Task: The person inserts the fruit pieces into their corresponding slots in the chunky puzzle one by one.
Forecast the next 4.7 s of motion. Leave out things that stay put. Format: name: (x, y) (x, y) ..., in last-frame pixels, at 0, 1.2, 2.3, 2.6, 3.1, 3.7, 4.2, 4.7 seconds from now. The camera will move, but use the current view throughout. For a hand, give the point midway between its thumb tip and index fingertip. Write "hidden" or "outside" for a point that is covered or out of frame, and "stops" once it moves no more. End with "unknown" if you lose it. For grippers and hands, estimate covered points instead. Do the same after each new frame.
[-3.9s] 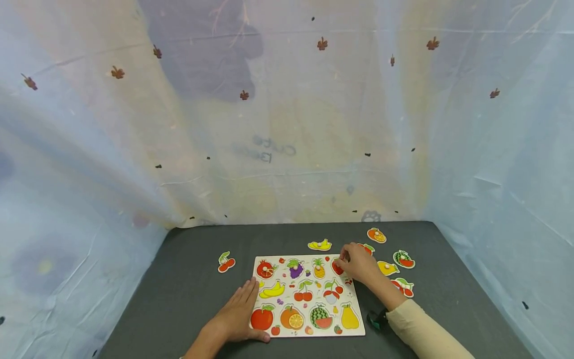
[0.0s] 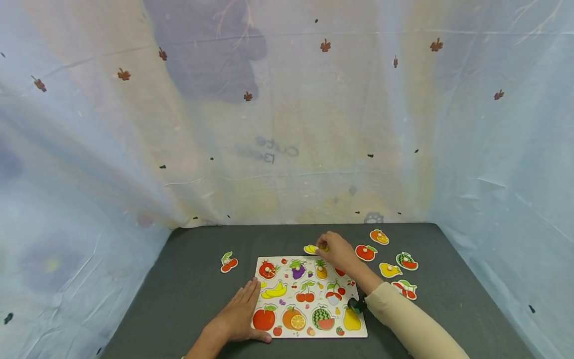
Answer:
yellow banana puzzle piece: (315, 249) (298, 267) (283, 286) (277, 291) stops
right hand: (313, 253) (295, 270) (278, 288) (276, 291) (274, 293) (271, 293) (271, 295) (282, 291)

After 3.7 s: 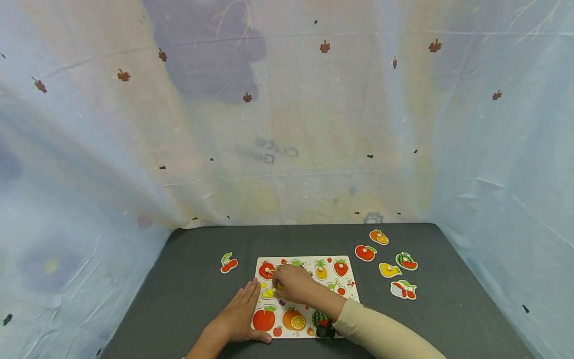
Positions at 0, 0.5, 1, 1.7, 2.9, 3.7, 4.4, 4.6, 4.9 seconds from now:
red cherries puzzle piece: (229, 263) (229, 263) (229, 263) (229, 263) (229, 263) (230, 262) (233, 261) (237, 259) (247, 261)
right hand: (271, 294) (271, 295) (282, 291) (316, 276) (346, 297) (343, 304) stops

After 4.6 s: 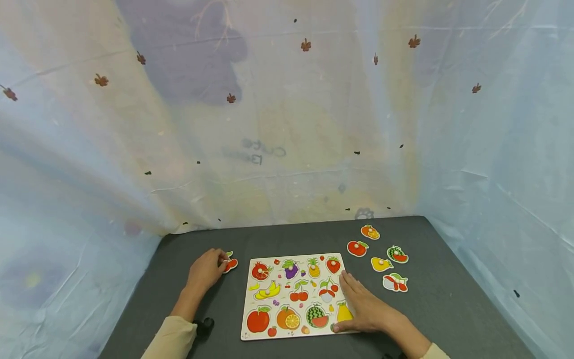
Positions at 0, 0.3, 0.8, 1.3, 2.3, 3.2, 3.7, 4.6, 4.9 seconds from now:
red cherries puzzle piece: (229, 262) (239, 263) (254, 265) (270, 272) (294, 288) (300, 292) stops
left hand: (222, 265) (232, 264) (249, 267) (265, 274) (289, 288) (295, 291) (296, 292) (295, 291) (290, 292)

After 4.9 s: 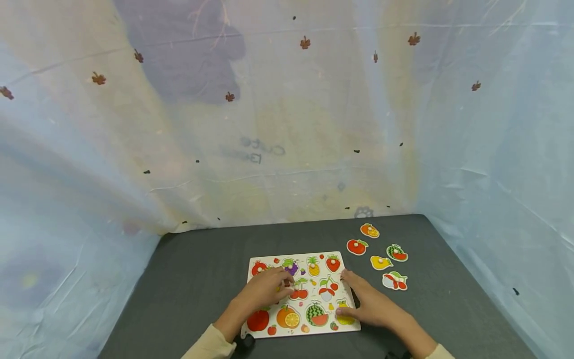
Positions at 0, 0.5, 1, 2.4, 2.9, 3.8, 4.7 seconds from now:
red and white lychee puzzle piece: (395, 281) (395, 281) (395, 281) (394, 281) (389, 280) (366, 275) (342, 282)
left hand: (290, 291) (273, 290) (261, 296) (257, 313) unknown
right hand: (336, 294) (355, 277) (383, 271) (396, 283) (391, 282) (366, 278) (340, 283)

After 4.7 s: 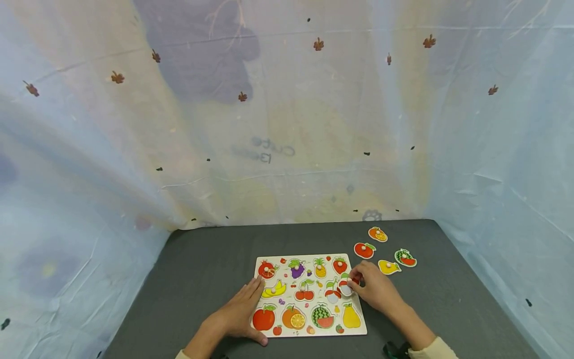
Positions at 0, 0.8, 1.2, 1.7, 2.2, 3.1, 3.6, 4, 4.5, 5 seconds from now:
red and white lychee puzzle piece: (349, 284) (336, 290) stops
right hand: (346, 285) (333, 290) (332, 291) (332, 293) (332, 293) (350, 265) (361, 250) stops

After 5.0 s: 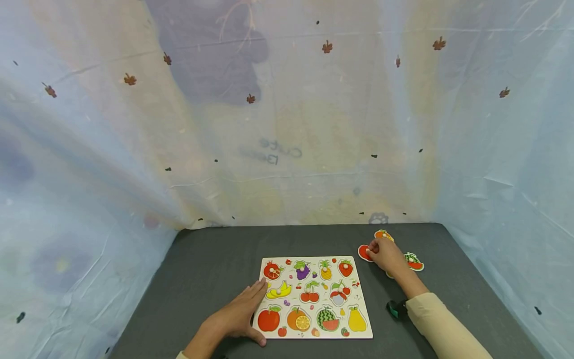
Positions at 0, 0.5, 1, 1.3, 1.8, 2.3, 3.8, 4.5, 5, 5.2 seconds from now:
red apple puzzle piece: (368, 252) (359, 252) (346, 255) (339, 259) (326, 265) (314, 276) (281, 308) (271, 317) stops
right hand: (366, 254) (357, 253) (345, 257) (337, 261) (323, 269) (311, 279) (276, 307) (267, 317) stops

